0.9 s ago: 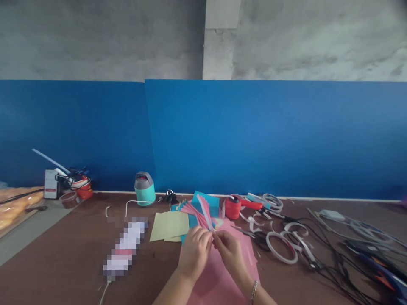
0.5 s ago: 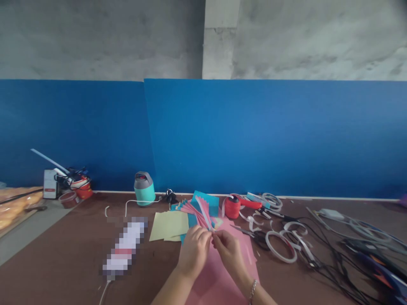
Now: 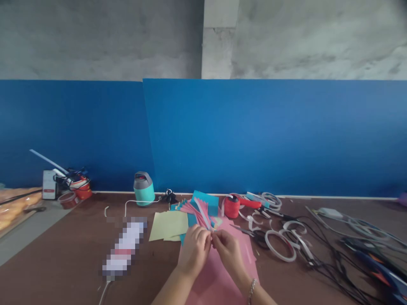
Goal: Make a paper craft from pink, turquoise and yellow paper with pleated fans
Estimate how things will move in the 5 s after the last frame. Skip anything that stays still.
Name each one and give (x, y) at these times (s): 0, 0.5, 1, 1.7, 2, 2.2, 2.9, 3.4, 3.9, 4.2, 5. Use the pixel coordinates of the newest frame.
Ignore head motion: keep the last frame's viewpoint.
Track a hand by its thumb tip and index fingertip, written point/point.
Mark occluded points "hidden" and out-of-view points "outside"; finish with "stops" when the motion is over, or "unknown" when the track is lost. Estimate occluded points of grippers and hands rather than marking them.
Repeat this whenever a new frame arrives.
pink pleated paper fan with striped ends: (203, 214) (200, 217) (221, 208) (192, 208) (172, 216) (173, 222) (192, 222) (199, 227) (201, 229) (203, 230) (204, 230)
pink pleated paper fan: (193, 212) (193, 212) (193, 212) (193, 212) (193, 212) (197, 216) (217, 224) (222, 228) (222, 230) stops
white tape backing strip: (202, 212) (194, 210) (155, 207) (173, 240) stops
left hand: (208, 235)/(210, 241) (198, 226)/(198, 229) (136, 216)/(137, 217) (191, 204)/(198, 198) (173, 209)/(177, 204) (174, 218)/(178, 215) (193, 211)/(197, 212) (200, 217)/(204, 219) (202, 219)/(205, 222) (206, 219)/(208, 223) (208, 218)/(210, 223)
right hand: (211, 234)/(212, 244) (214, 232)/(216, 242) (250, 215)/(251, 219) (220, 229)/(220, 238) (213, 224)/(210, 231) (200, 217)/(201, 216) (213, 220)/(212, 222) (214, 226)/(213, 228) unknown

